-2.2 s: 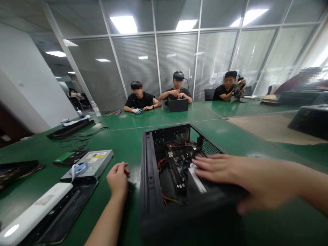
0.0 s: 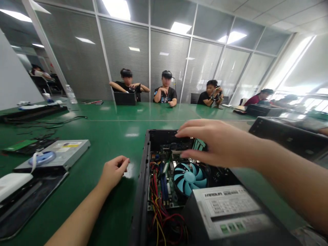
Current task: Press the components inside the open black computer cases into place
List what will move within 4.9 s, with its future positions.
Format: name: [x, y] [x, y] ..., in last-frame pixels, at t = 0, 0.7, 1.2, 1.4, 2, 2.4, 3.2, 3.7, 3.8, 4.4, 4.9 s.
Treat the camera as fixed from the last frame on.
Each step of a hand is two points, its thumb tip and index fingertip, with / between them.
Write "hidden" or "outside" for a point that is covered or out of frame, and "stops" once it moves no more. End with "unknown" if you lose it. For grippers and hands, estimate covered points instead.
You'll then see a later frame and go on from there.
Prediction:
open black computer case with dark fan: [125, 98] [125, 98] [125, 98] [125, 98] [125, 98] [125, 98] [125, 98] [125, 98] [125, 98] [125, 98] [187, 124]
open black computer case with blue fan: [197, 191] [197, 191] [189, 186] [182, 183] [159, 105] stops
left hand: [129, 161]/[128, 167] [134, 161]/[132, 168] [132, 160]/[131, 167] [118, 154]/[119, 158] [111, 153]/[112, 158] [122, 157]/[122, 163] [129, 161]/[127, 166] [129, 160]/[127, 166] stops
right hand: [183, 159]/[177, 144] [178, 140]/[176, 141] [219, 227]/[198, 200] [216, 235]/[190, 225] [148, 149]/[148, 134] [176, 171]/[174, 162] [184, 160]/[181, 153] [183, 161]/[179, 155] [183, 161]/[179, 155] [183, 161]/[180, 148] [187, 128]/[193, 117]

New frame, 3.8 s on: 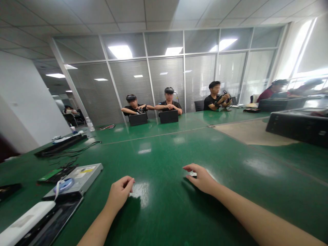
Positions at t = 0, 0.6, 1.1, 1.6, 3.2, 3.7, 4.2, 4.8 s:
open black computer case with dark fan: [169, 116] [169, 116] [191, 135] [191, 147] [180, 226] [180, 226] [144, 199] [123, 131]
open black computer case with blue fan: [138, 119] [138, 119] [138, 119] [138, 119] [138, 119] [138, 119] [138, 119] [194, 141]
red graphics card: hidden hidden hidden hidden [160, 172] [154, 178] [149, 173] hidden
left hand: [135, 180]/[134, 186] [137, 180]/[135, 186] [137, 179]/[136, 186] [133, 176]/[133, 181] [130, 180]/[131, 185] [130, 181]/[129, 186] [109, 177]/[112, 179] [118, 175]/[120, 179]
right hand: [189, 176]/[184, 169] [188, 177]/[183, 162] [189, 140]/[194, 127] [200, 155]/[194, 139] [177, 170]/[174, 165] [164, 179]/[164, 173] [181, 225]/[149, 203] [175, 142]/[180, 128]

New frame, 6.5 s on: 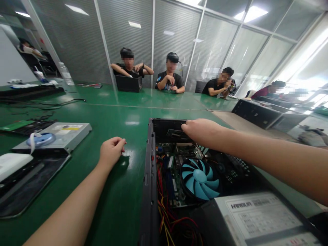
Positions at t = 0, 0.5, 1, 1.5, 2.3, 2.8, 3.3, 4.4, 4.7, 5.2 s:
open black computer case with dark fan: [129, 83] [129, 83] [129, 83] [129, 83] [129, 83] [129, 83] [129, 83] [226, 129] [219, 168] [204, 181]
open black computer case with blue fan: [210, 186] [210, 186] [144, 102] [129, 83] stops
red graphics card: [164, 138] [164, 138] [164, 138] [164, 138] [164, 138] [164, 138] [164, 138] [164, 138] [164, 138] [179, 144]
left hand: [125, 141]/[126, 145] [124, 141]/[125, 146] [109, 138]/[112, 142] [107, 138]/[110, 144] [124, 141]/[124, 147] [129, 143]/[127, 149] [129, 141]/[127, 144] [131, 145]/[129, 149] stops
right hand: [191, 133]/[187, 134] [194, 162]/[185, 144] unknown

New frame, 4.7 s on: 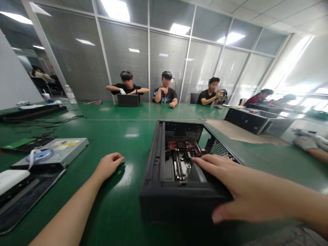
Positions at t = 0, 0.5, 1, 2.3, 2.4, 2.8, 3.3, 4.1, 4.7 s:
open black computer case with dark fan: [189, 171] [192, 188] [192, 188] [154, 150] [138, 131] [127, 111] stops
red graphics card: [181, 146] [169, 153] [169, 144] hidden hidden hidden hidden hidden hidden
right hand: [222, 213]/[197, 156] [176, 165]/[170, 149] [175, 154]/[170, 142] [159, 157]/[140, 138] [145, 135]/[135, 120] [155, 158]/[150, 151] [190, 149]/[188, 143] [188, 153]/[186, 146] [186, 157]/[184, 149]

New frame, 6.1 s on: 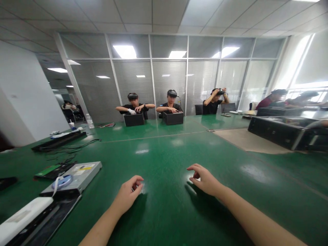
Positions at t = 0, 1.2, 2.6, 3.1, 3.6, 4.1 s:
open black computer case with blue fan: [173, 118] [216, 146] [224, 213] [224, 213] [179, 176] [151, 152]
left hand: [143, 185]/[144, 183] [144, 185]/[142, 191] [144, 185]/[142, 190] [144, 185]/[141, 191] [143, 184]/[141, 190] [113, 175]/[116, 178]
right hand: [192, 179]/[187, 171] [201, 152]/[206, 143] [188, 161]/[187, 161] [187, 162]/[186, 158] unknown

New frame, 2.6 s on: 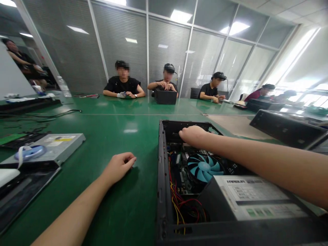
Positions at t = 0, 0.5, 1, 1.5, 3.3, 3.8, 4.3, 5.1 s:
open black computer case with dark fan: [166, 96] [166, 96] [166, 96] [166, 96] [206, 123] [205, 133] [204, 190] [208, 184]
open black computer case with blue fan: [215, 183] [215, 183] [176, 151] [145, 126] [128, 91] stops
red graphics card: hidden hidden hidden hidden hidden hidden [186, 151] [178, 144]
left hand: [136, 159]/[134, 165] [136, 159]/[133, 165] [135, 158]/[133, 164] [98, 147]/[102, 151] unknown

